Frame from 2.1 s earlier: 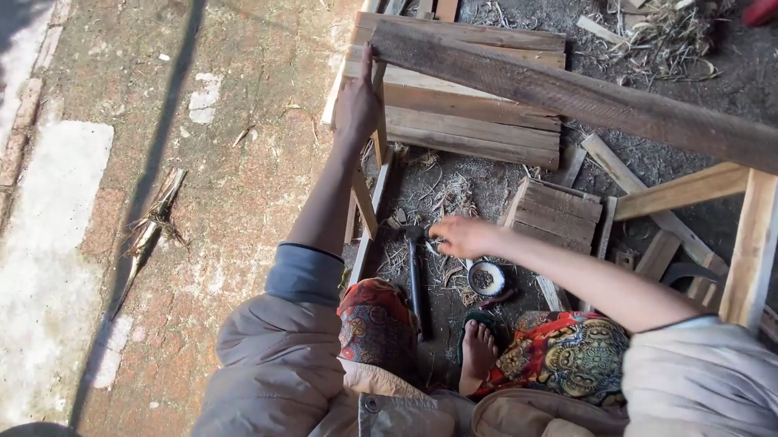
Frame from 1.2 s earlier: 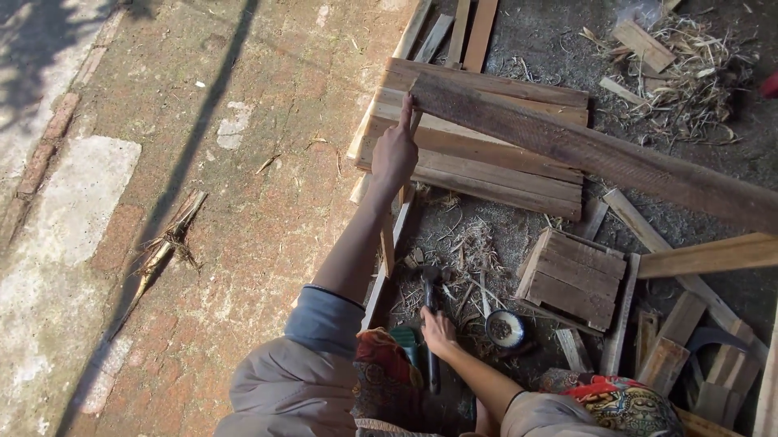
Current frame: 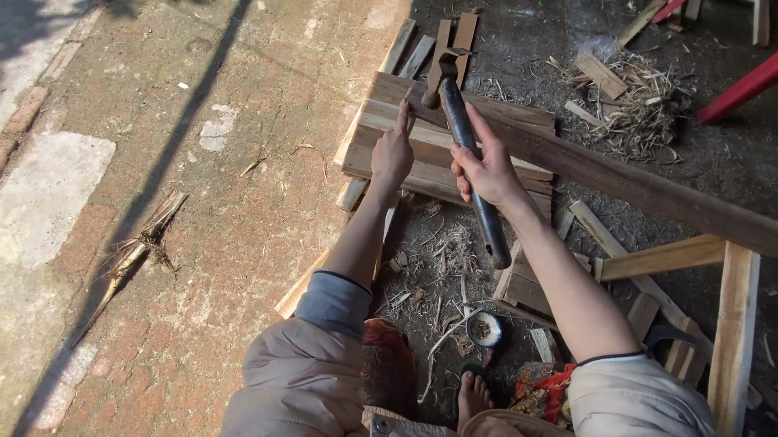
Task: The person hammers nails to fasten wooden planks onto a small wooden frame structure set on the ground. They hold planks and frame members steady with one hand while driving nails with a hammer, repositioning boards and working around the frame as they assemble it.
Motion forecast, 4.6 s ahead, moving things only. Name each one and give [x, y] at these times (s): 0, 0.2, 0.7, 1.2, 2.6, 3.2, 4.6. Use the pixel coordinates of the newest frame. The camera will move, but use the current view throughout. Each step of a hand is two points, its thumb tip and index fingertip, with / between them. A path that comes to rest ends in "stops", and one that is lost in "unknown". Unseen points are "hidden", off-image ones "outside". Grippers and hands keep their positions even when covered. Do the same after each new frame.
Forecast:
claw hammer with dark handle: [468, 152] [455, 133] [451, 134] [457, 137] [459, 123] [454, 142] [455, 126]
right hand: [454, 144]/[467, 103] [441, 123]/[455, 84] [437, 134]/[450, 85] [441, 130]/[451, 84] [443, 118]/[468, 67] [440, 140]/[459, 88] [443, 123]/[466, 74]

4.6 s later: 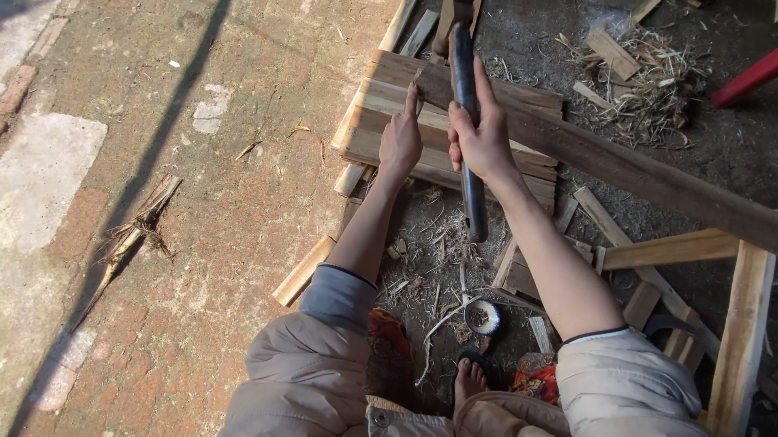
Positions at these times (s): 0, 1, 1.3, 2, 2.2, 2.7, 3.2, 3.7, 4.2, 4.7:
claw hammer with dark handle: [466, 112] [457, 134] [494, 116] [547, 144] [546, 144] [545, 144] [548, 145] [540, 140] [482, 119] [450, 137]
long dark wooden plank: [596, 155] [596, 155] [596, 155] [609, 169] [606, 169] [607, 169] [609, 169] [605, 166] [592, 165] [592, 165]
left hand: [407, 126]/[411, 82] [405, 130]/[411, 84] [408, 132]/[409, 85] [404, 135]/[407, 83] [407, 133]/[410, 83] [415, 130]/[407, 86] [400, 150]/[401, 104] [396, 146]/[394, 134] [409, 130]/[397, 137] [398, 150]/[398, 138]
right hand: [452, 108]/[477, 55] [442, 121]/[455, 81] [477, 116]/[510, 67] [532, 153]/[540, 124] [531, 152]/[538, 124] [527, 150]/[537, 122] [527, 150]/[536, 119] [526, 147]/[536, 113] [464, 110]/[468, 65] [439, 128]/[454, 92]

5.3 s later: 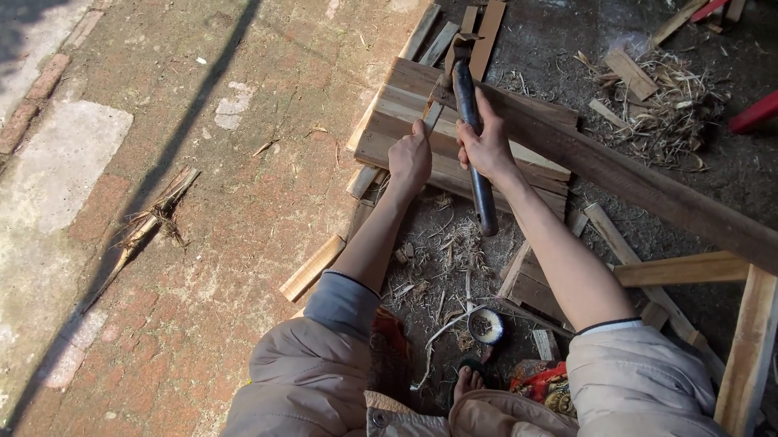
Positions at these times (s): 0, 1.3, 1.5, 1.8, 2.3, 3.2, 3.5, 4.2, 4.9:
claw hammer with dark handle: [472, 131] [475, 136] [467, 140] [470, 136] [474, 135] [472, 141] [466, 143] [467, 146] [474, 133]
right hand: [463, 121]/[477, 88] [466, 127]/[481, 93] [458, 135]/[471, 97] [464, 128]/[480, 93] [465, 125]/[482, 91] [461, 133]/[478, 98] [458, 136]/[477, 100] [458, 142]/[476, 111] [467, 122]/[484, 93]

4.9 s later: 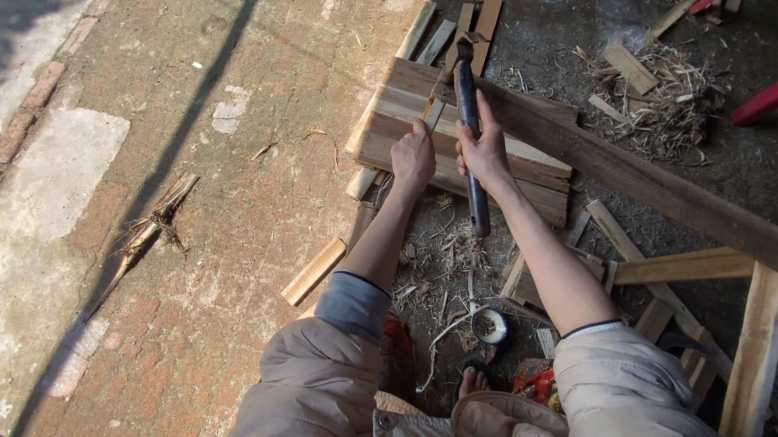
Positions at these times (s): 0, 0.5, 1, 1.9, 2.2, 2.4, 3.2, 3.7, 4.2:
claw hammer with dark handle: [470, 131] [475, 139] [472, 139] [482, 121] [476, 123] [485, 119] [480, 130] stops
right hand: [463, 120]/[479, 90] [467, 133]/[480, 99] [465, 136]/[479, 101] [466, 115]/[480, 64] [462, 115]/[470, 76] [471, 107]/[482, 70] [469, 115]/[482, 83] [470, 116]/[482, 83] [462, 139]/[478, 80]

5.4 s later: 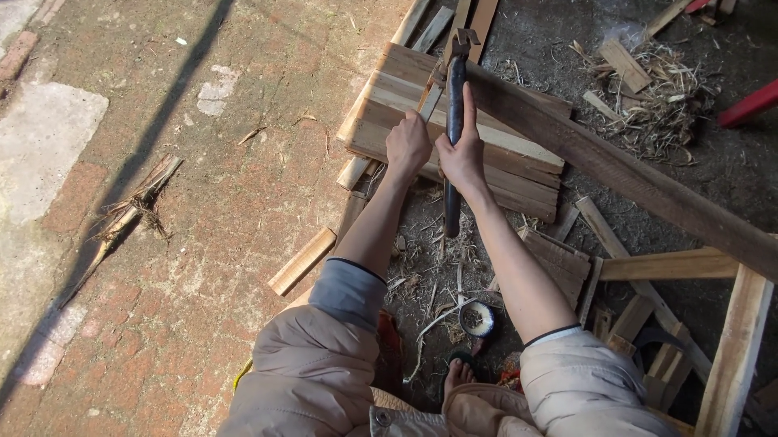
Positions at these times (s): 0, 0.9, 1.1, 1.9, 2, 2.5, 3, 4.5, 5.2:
claw hammer with dark handle: [455, 127] [450, 129] [450, 129] [466, 123] [471, 120] [503, 110] [520, 88] [522, 73] [514, 78]
left hand: [428, 143]/[415, 130] [417, 132]/[415, 129] [419, 132]/[416, 128] [413, 135]/[412, 134] [412, 134]/[412, 133] [409, 131]/[409, 131] [418, 139]/[406, 132] [410, 128]/[408, 131] [410, 128]/[408, 132]
right hand: [448, 132]/[467, 81] [442, 134]/[465, 84] [442, 134]/[465, 84] [456, 133]/[470, 72] [458, 127]/[475, 69] [483, 104]/[484, 57] [504, 94]/[501, 58] [517, 82]/[500, 36] [511, 88]/[493, 45]

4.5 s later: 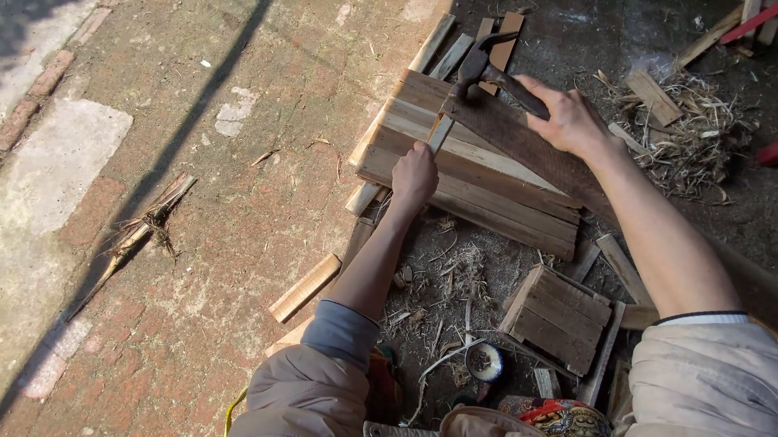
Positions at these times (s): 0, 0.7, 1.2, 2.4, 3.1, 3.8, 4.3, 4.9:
claw hammer with dark handle: [539, 108] [530, 112] [525, 143] [543, 108] [510, 142] [509, 119] [512, 122] [516, 131]
right hand: [533, 116]/[516, 72] [527, 122]/[508, 80] [522, 156]/[525, 131] [521, 101]/[525, 74] [493, 130]/[492, 127] [492, 122]/[508, 121] [500, 127]/[513, 128] [508, 128]/[516, 133]

